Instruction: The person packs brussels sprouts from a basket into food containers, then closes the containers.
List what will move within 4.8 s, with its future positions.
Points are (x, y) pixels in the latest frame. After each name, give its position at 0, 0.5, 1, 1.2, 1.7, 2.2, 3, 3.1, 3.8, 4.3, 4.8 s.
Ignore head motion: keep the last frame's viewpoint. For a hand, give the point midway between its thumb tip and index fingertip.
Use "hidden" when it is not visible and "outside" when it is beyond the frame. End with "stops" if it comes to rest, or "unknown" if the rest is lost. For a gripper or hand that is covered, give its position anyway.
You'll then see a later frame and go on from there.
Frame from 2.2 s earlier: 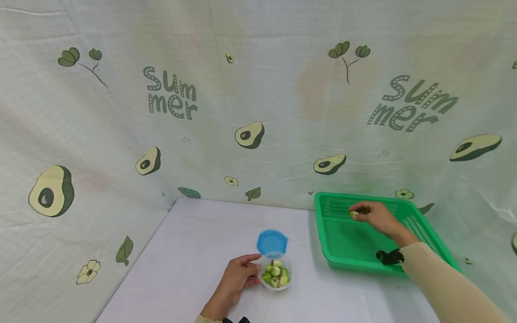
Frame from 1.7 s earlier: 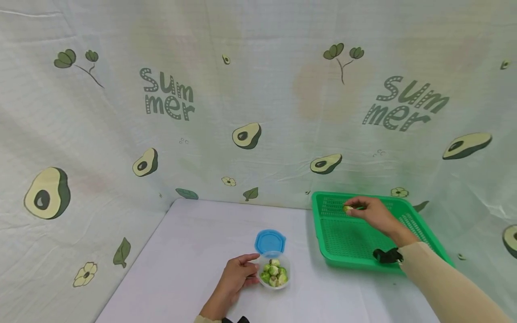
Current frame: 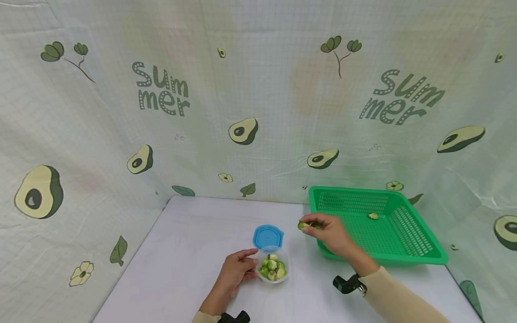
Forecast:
green brussels sprout: (303, 225) (279, 242) (270, 249) (267, 251) (263, 256) (263, 261) stops
right hand: (304, 229) (280, 245) (270, 252) (267, 254) (263, 258) (265, 255) (271, 247) (274, 245) (296, 224) (325, 201) (352, 189)

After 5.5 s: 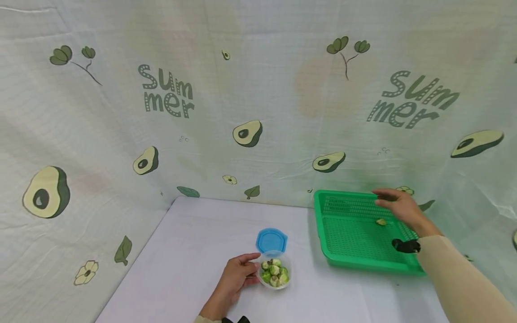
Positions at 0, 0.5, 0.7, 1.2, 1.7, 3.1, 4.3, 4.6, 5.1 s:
pale brussels sprout: (381, 222) (381, 222) (381, 222) (381, 222) (379, 223) (353, 212) (345, 209) (343, 210) (336, 214)
right hand: (379, 197) (387, 203) (386, 209) (385, 219) (383, 221) (356, 214) (348, 210) (346, 212) (341, 216)

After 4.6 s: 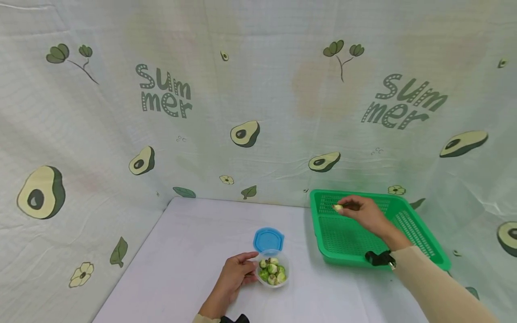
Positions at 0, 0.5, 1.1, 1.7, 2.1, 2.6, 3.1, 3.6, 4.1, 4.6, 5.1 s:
pale brussels sprout: (338, 208) (332, 212) (317, 223) (292, 247) (280, 261) (273, 270) stops
left hand: (259, 262) (259, 262) (258, 262) (259, 262) (259, 262) (259, 262) (259, 261) (259, 261) (259, 262) (260, 261) (246, 236)
right hand: (342, 210) (336, 214) (321, 227) (295, 250) (282, 263) (273, 275) (272, 281) (274, 270) (278, 262) (282, 243) (296, 218)

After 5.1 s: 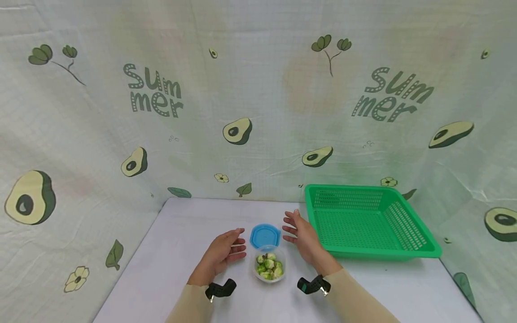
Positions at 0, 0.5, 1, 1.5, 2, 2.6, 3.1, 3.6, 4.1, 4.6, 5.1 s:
round blue container lid: (265, 236) (265, 236) (265, 236) (265, 234) (263, 228) (263, 227) (266, 238) (268, 257) stops
left hand: (242, 234) (241, 221) (246, 224) (250, 228) (251, 225) (250, 223) (252, 235) (256, 254) stops
right hand: (291, 214) (292, 216) (290, 221) (285, 229) (279, 226) (279, 225) (283, 235) (285, 253) (285, 256) stops

